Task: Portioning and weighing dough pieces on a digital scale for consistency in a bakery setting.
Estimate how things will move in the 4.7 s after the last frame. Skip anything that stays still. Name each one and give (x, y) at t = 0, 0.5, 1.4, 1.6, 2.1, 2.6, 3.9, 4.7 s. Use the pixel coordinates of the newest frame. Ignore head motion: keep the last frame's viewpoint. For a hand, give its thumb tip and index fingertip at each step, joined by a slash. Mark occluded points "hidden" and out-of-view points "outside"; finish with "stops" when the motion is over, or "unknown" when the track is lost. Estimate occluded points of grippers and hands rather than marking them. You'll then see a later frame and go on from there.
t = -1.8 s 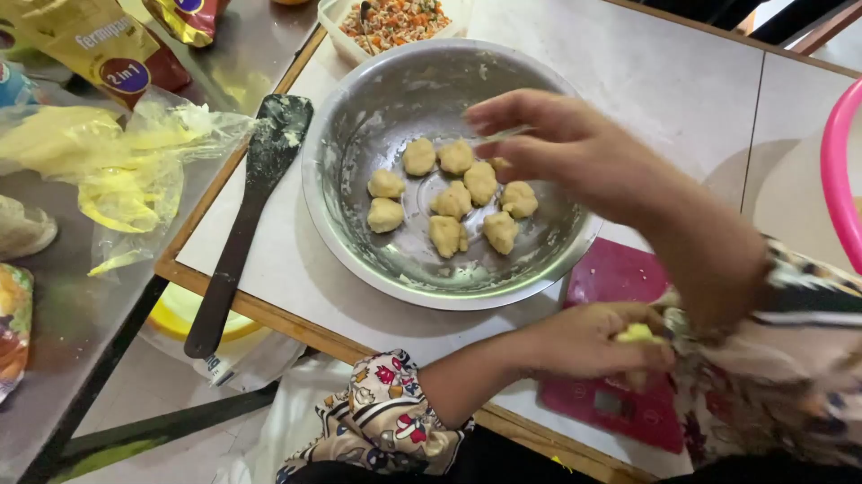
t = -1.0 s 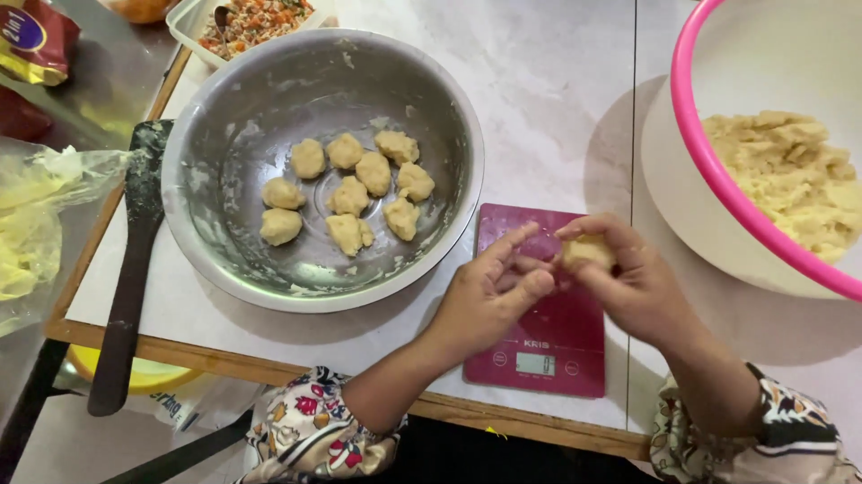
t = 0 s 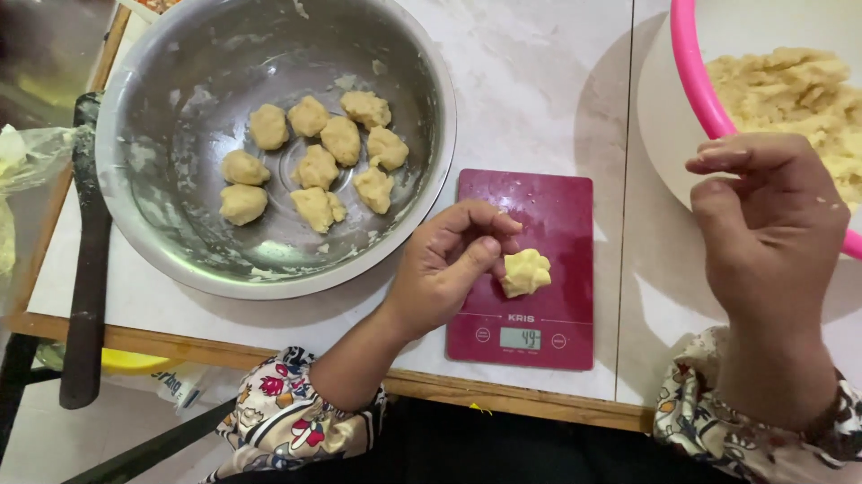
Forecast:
small yellow dough ball: (525, 273) (525, 273) (530, 257) (525, 257) (531, 258) (539, 261) stops
crumbly dough scrap: hidden hidden hidden hidden (632, 204) (638, 196) (681, 195) (684, 200)
left hand: (496, 242)/(512, 232) (498, 245)/(514, 242) (549, 286)/(534, 236) (544, 269)/(540, 246) (530, 286)/(564, 228) (494, 239)/(516, 211) (542, 277)/(539, 206) (503, 262)/(517, 250)
right hand: (710, 173)/(712, 160) (605, 229)/(604, 219) (544, 268)/(542, 246) (545, 270)/(542, 255) (644, 209)/(652, 169) (643, 200)/(654, 153) (686, 202)/(726, 144) (686, 208)/(698, 183)

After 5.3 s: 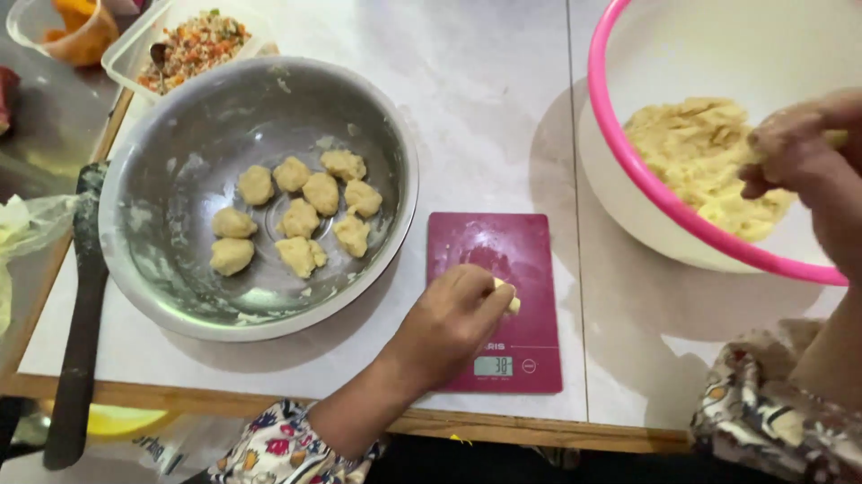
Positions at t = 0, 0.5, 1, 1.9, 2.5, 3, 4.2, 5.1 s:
small yellow dough ball: (506, 297) (363, 220) (348, 265) stops
large handful of yellow dough: hidden hidden hidden outside (533, 214) (515, 252) (488, 244) (452, 224)
left hand: (506, 296)/(504, 299) (409, 243)/(389, 202) (710, 253)/(703, 222) (714, 259)/(699, 227) (588, 206)/(560, 155) (561, 227)/(536, 225) (508, 265)/(505, 240) (480, 225)/(470, 195)
right hand: (768, 139)/(778, 141) (704, 129)/(748, 84) (666, 162)/(694, 141) outside (580, 242)/(559, 179) (553, 279)/(570, 194) (511, 293)/(494, 200) (545, 270)/(516, 213)

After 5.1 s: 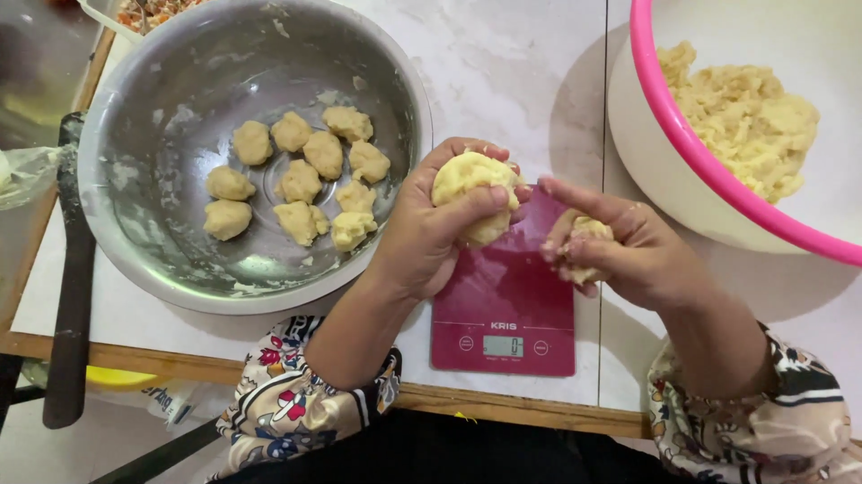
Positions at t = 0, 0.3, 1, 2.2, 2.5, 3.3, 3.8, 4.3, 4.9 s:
large handful of yellow dough: (474, 195) (468, 200) (456, 182) (473, 218) (472, 226) (493, 245) (503, 255) (493, 254) (463, 250)
small yellow dough ball: (587, 249) (583, 253) (509, 279) (509, 279) (509, 279) (509, 279) (509, 279) (509, 279) (562, 216)
crumbly dough scrap: hidden hidden hidden hidden hidden (577, 211) (537, 236) hidden hidden
left hand: (507, 198)/(497, 162) (500, 203)/(487, 164) (485, 197)/(467, 141) (492, 202)/(503, 165) (503, 217)/(499, 197) (511, 288)/(501, 238) (539, 250)/(538, 238) (520, 240)/(526, 225) (489, 233)/(499, 212)
right hand: (573, 251)/(544, 185) (586, 208)/(581, 262) (598, 207)/(604, 185) (545, 272)/(533, 246) (530, 290)/(511, 239) (574, 216)/(583, 201) (530, 251)/(551, 265) (564, 238)/(558, 221) (585, 216)/(554, 197)

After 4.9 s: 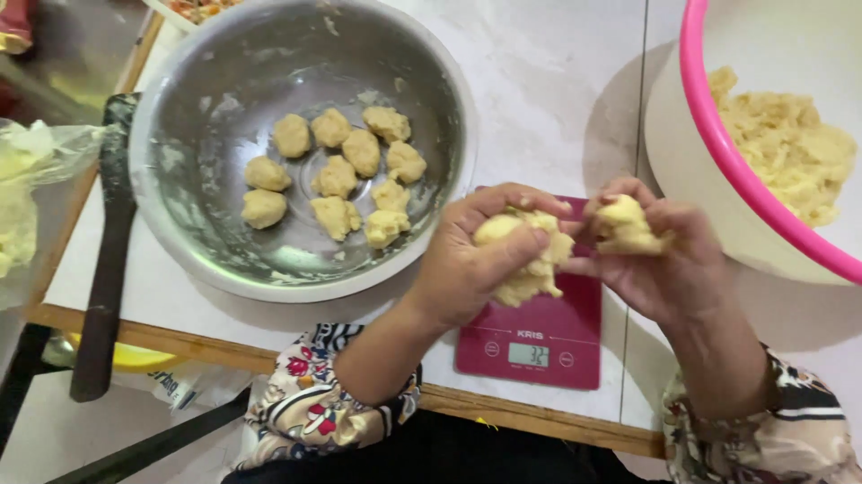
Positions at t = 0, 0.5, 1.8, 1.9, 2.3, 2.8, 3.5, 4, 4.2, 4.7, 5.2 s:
large handful of yellow dough: (523, 253) (564, 364) (564, 239) (558, 242) (561, 238) (526, 225) (511, 222) (527, 227) (533, 238) (537, 247) (532, 245)
small yellow dough ball: (625, 226) hidden (350, 102) stops
small yellow dough ball: hidden hidden hidden hidden hidden (661, 234) (664, 221) (608, 214) (596, 217) (591, 248) (589, 258)
left hand: (551, 237)/(563, 217) (590, 385)/(619, 382) (581, 268)/(578, 233) (579, 280)/(568, 229) (569, 261)/(561, 226) (566, 238)/(559, 209) (549, 209)/(543, 200) (577, 240)/(568, 184) (580, 261)/(577, 221) (584, 274)/(568, 246) (575, 269)/(560, 248)
right hand: (638, 228)/(610, 206) (514, 62)/(528, 129) (587, 255)/(571, 208) (594, 256)/(590, 223) (575, 263)/(584, 236) (672, 224)/(634, 215) (707, 190)/(659, 217) (637, 218)/(636, 190) (617, 213)/(646, 161) (573, 271)/(573, 219) (564, 284)/(555, 237)

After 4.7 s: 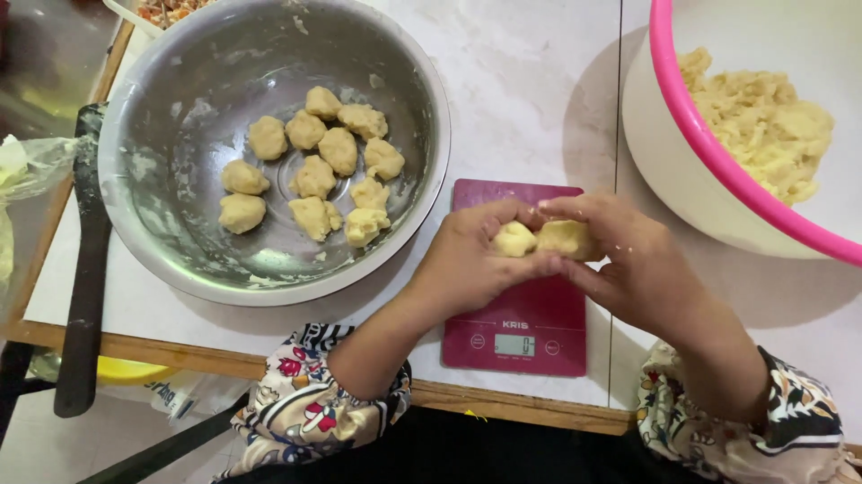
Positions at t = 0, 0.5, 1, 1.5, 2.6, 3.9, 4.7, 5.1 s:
large handful of yellow dough: (513, 241) (508, 239) (497, 244) (474, 228) (460, 227) (494, 275) (500, 251) (503, 236)
small yellow dough ball: (566, 239) (563, 250) (635, 221) (655, 234) (521, 275) (521, 275) (530, 276) (518, 266)
left hand: (561, 266)/(544, 239) (553, 261)/(537, 241) (538, 238)/(537, 233) (518, 224)/(505, 203) (497, 215)/(499, 200) (522, 297)/(502, 263) (518, 298)/(498, 290) (544, 240)/(538, 212)
right hand: (550, 263)/(547, 211) (542, 277)/(529, 230) (654, 225)/(623, 202) (656, 200)/(651, 225) (641, 194)/(643, 201) (541, 301)/(519, 250) (568, 245)/(568, 233) (542, 269)/(534, 220)

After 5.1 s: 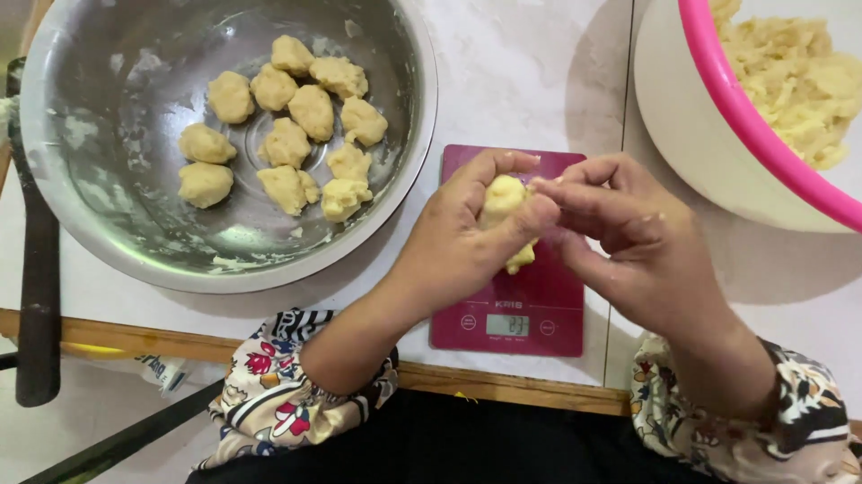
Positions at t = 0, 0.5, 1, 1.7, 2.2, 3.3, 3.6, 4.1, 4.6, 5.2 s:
large handful of yellow dough: (502, 204) (475, 195) (485, 214) hidden hidden (486, 209) (479, 208) (470, 206) (532, 307) (467, 369)
small yellow dough ball: (520, 255) (520, 255) (520, 255) (521, 247) (527, 237) (537, 234) (537, 234) (516, 248) (584, 131) (135, 236)
left hand: (550, 209)/(542, 175) (527, 199)/(530, 180) (535, 216)/(526, 205) (529, 266)/(503, 237) (519, 244)/(504, 243) (532, 197)/(536, 177) (522, 191)/(521, 187) (510, 179)/(510, 175) (554, 344)/(576, 336) (514, 394)/(529, 372)
right hand: (546, 241)/(538, 185) (583, 232)/(578, 179) (549, 238)/(538, 201) (546, 249)/(556, 239) (548, 239)/(547, 231) (591, 193)/(601, 170) (574, 198)/(573, 195) (503, 251)/(512, 231) (672, 100)/(600, 113) (209, 200)/(147, 174)

